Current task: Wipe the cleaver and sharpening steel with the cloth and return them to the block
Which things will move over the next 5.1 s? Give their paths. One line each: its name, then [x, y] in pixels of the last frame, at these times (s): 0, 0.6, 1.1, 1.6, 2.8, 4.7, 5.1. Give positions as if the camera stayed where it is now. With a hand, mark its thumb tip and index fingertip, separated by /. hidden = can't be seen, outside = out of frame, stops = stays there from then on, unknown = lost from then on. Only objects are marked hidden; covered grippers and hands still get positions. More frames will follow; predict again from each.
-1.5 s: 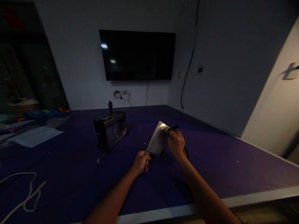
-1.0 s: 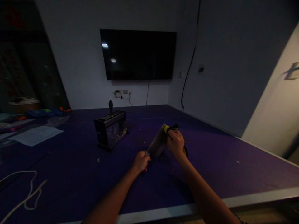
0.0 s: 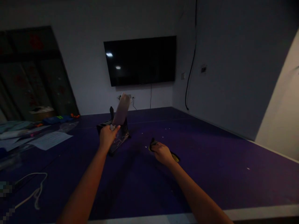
steel cleaver: [121, 114] [108, 109] [108, 111] [108, 113] [122, 104] [120, 112] [120, 112]
yellow and black cloth: [153, 145] [152, 144] [152, 144] [151, 144] [152, 143] [160, 154] [159, 157]
black-handled sharpening steel: [112, 113] [112, 113] [112, 113] [112, 113] [112, 113] [156, 144] [160, 140]
left hand: [120, 127]/[116, 131] [97, 113]/[92, 111] unknown
right hand: [156, 152]/[152, 153] [155, 152]/[151, 153] [154, 152]/[151, 153] [154, 152]/[151, 153] [155, 151]/[151, 153] [157, 139]/[154, 146] [157, 138]/[155, 142]

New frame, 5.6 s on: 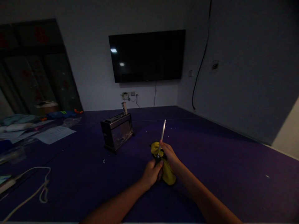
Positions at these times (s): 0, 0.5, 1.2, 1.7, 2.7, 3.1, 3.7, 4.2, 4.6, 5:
black-handled sharpening steel: [161, 143] [165, 147] [166, 146] [166, 147] [169, 147] [169, 147] [168, 147] [165, 147] [166, 147] [168, 146]
left hand: [163, 161]/[163, 168] [166, 164]/[164, 170] stops
right hand: [159, 141]/[155, 147] [161, 141]/[158, 147] [160, 140]/[155, 144] [158, 140]/[157, 143] [161, 139]/[164, 146] [163, 138]/[165, 146] [160, 141]/[163, 147] [156, 144]/[158, 149] [157, 142]/[159, 148] [160, 139]/[163, 147]

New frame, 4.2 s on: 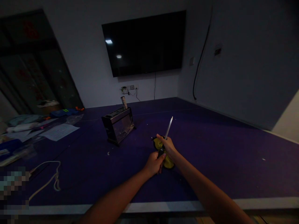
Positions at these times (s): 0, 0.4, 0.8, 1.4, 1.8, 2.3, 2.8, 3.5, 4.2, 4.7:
yellow and black cloth: [165, 156] [165, 156] [166, 154] [167, 145] [172, 144] [175, 143] [170, 146] [167, 154] [170, 144] [181, 142]
black-handled sharpening steel: [165, 138] [166, 137] [168, 136] [171, 139] [174, 142] [175, 144] [173, 141] [168, 138] [173, 142] [179, 147]
left hand: [166, 154]/[164, 161] [166, 154]/[164, 160] [166, 154]/[164, 160] [168, 156]/[164, 163] [169, 158]/[164, 164] [170, 159]/[164, 166] [169, 157]/[164, 164] [168, 154]/[164, 161] [170, 157]/[166, 164] [172, 162]/[165, 167]
right hand: [156, 135]/[159, 140] [157, 134]/[159, 139] [160, 130]/[164, 138] [168, 127]/[170, 134] [175, 124]/[175, 131] [179, 124]/[178, 130] [172, 127]/[173, 135] [161, 131]/[165, 139] [173, 126]/[174, 134] [189, 123]/[187, 130]

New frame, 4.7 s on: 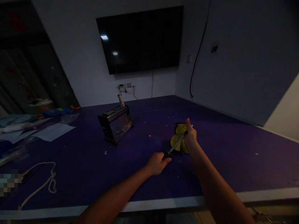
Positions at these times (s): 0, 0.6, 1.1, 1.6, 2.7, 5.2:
yellow and black cloth: [180, 139] [185, 139] [179, 141] [174, 142] [166, 144] hidden
black-handled sharpening steel: [178, 144] [179, 146] [178, 144] [175, 141] [170, 137] [170, 138]
left hand: [171, 159]/[164, 164] [172, 161]/[164, 165] [172, 159]/[164, 164] [170, 157]/[164, 163] [168, 153]/[163, 161] [168, 154]/[164, 160]
right hand: [187, 120]/[185, 127] [196, 120]/[190, 126] [189, 121]/[185, 128] [180, 123]/[178, 130] [168, 125]/[171, 134] unknown

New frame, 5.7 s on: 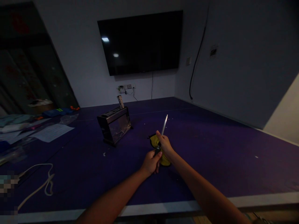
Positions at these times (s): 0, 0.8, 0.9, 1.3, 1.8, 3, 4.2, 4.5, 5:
steel cleaver: [121, 103] [121, 103] [121, 103] [121, 103] [121, 103] [121, 103] [121, 103] [121, 103] [149, 96]
yellow and black cloth: [160, 152] [164, 149] [164, 149] [164, 149] [163, 150] [224, 158] [220, 152] stops
black-handled sharpening steel: [162, 136] [99, 101] [96, 103] [86, 110] [87, 106] [109, 92] [114, 103] [114, 103] [137, 96]
black knife block: [115, 125] [115, 125] [115, 125] [115, 125] [115, 125] [115, 125] [119, 123] [119, 123] [137, 118]
left hand: [162, 152]/[160, 159] [117, 124]/[118, 129] unknown
right hand: [157, 131]/[158, 140] [171, 130]/[165, 134] [171, 130]/[165, 135] [171, 130]/[164, 135] [171, 130]/[165, 135] [201, 133]/[206, 137] [172, 129]/[175, 133] [166, 131]/[168, 136] [159, 119]/[163, 109]

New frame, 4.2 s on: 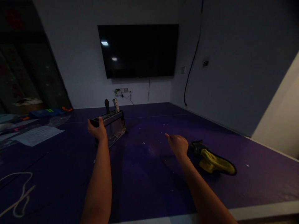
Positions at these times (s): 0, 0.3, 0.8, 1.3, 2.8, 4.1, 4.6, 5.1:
steel cleaver: [116, 106] [116, 106] [144, 101] [160, 103] [185, 106] stops
black-handled sharpening steel: [107, 106] [107, 106] [133, 100] [147, 100] [183, 102] stops
black knife block: [113, 128] [113, 127] [131, 123] [144, 126] [183, 125] stops
left hand: [100, 119]/[88, 119] [101, 119]/[90, 118] [115, 110]/[110, 106] [125, 109]/[120, 103] [104, 106]/[121, 99] [146, 113]/[156, 116] [147, 117]/[155, 120] [148, 115]/[154, 124]
right hand: [166, 135]/[170, 139] [161, 137]/[163, 142] [154, 125]/[159, 115] [163, 113]/[167, 104] [183, 116]/[204, 113] [136, 126]/[135, 129] [136, 127]/[143, 133] [135, 125]/[143, 133]

